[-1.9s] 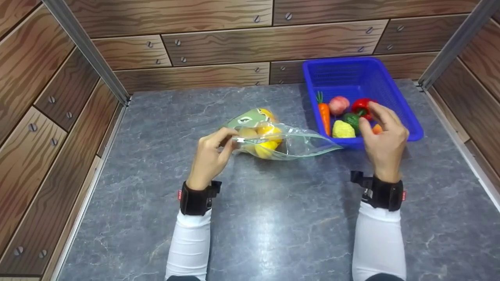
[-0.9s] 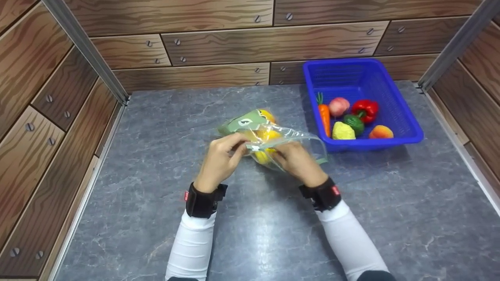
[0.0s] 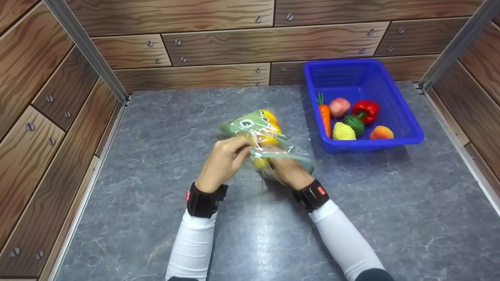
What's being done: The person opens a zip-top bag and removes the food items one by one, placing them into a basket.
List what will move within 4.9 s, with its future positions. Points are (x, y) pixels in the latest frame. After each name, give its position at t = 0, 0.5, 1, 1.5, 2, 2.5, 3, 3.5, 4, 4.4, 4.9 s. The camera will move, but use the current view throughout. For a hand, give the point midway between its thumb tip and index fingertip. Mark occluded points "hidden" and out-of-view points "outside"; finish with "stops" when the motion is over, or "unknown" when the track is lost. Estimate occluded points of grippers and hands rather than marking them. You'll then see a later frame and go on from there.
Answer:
yellow lemon: (262, 161) (271, 156) (282, 152) (296, 149) (309, 144) (335, 130) (356, 119) (371, 118) (372, 124) (366, 129) (363, 136)
left hand: (260, 152) (254, 145) (248, 143) stops
right hand: (268, 163) (272, 158) (286, 155) (302, 153) (317, 147) (341, 134) (362, 125) (377, 122) (377, 127) stops

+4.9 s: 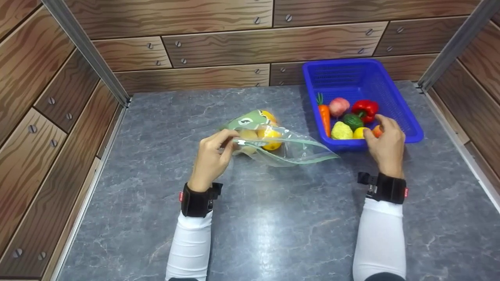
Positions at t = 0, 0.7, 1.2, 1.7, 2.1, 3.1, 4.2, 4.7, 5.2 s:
left hand: (247, 143) (247, 142) (248, 143) (251, 143) (252, 144) (258, 149) (258, 149) (258, 148) (253, 145)
right hand: (374, 127) (336, 136) (300, 157) (286, 153) (285, 153) (275, 149) stops

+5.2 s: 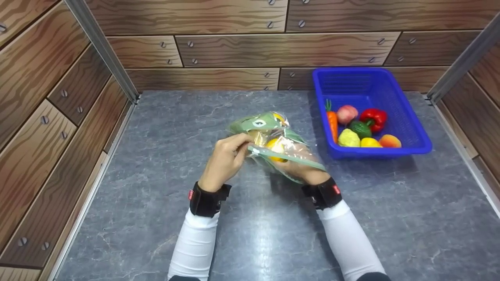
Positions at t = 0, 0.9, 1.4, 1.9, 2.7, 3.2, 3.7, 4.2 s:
large orange: (279, 150) (293, 156) (304, 156) (328, 152) (363, 128) (353, 132) (348, 133) (347, 134)
right hand: (280, 152) (299, 164) (309, 161) (335, 155) (371, 131) (361, 130) (355, 133) (359, 137)

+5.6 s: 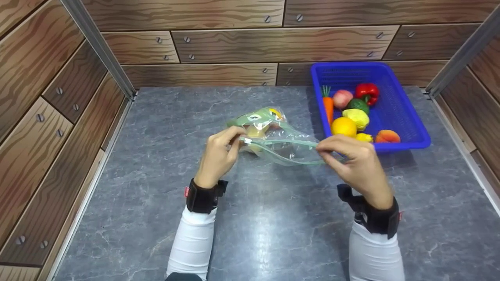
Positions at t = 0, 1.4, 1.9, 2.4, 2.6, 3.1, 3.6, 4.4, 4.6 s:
clear zip-top bag with green print: (276, 138) (271, 132) (264, 133) (263, 133) (263, 133) (266, 133) (266, 133) (273, 134) (275, 135)
large pale yellow peach: (255, 136) (255, 136) hidden hidden hidden (258, 136) (259, 135) (274, 135) (276, 138)
left hand: (251, 141) (247, 138) (244, 139) (242, 138) (241, 137) (242, 138) (244, 136) (237, 131) (239, 133)
right hand: (322, 154) (265, 143) (254, 145) (253, 138) (253, 137) (260, 139) (266, 143) (280, 139) (281, 143)

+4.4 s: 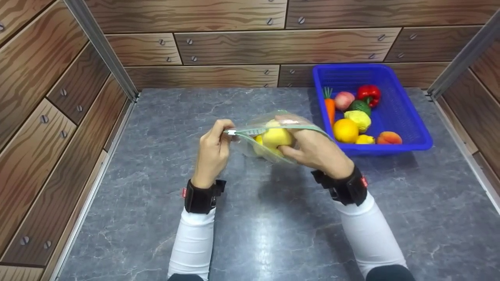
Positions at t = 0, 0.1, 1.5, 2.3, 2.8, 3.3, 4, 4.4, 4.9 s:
large pale yellow peach: (277, 137) (278, 139) (349, 140) (378, 123) (387, 120) (387, 126) (365, 122) stops
left hand: (240, 133) (242, 134) (249, 143) (247, 142) (245, 141) (245, 142) stops
right hand: (283, 140) (283, 144) (357, 141) (388, 124) (396, 121) (396, 126) (389, 130) (381, 124) (339, 136)

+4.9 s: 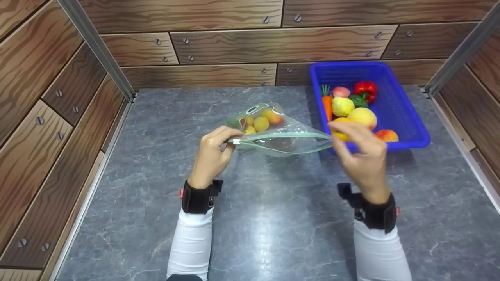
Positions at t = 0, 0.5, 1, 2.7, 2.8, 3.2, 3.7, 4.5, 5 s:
clear zip-top bag with green print: (275, 131) (274, 130) (273, 130) (257, 128) (257, 128) (259, 129) (262, 130) stops
small yellow pear: (261, 123) (261, 123) (261, 123) hidden hidden hidden (267, 144) (283, 147) (291, 148)
right hand: (336, 135) (291, 147) (278, 146) (249, 142) (250, 143) (263, 154) (270, 148) (290, 153) (297, 152)

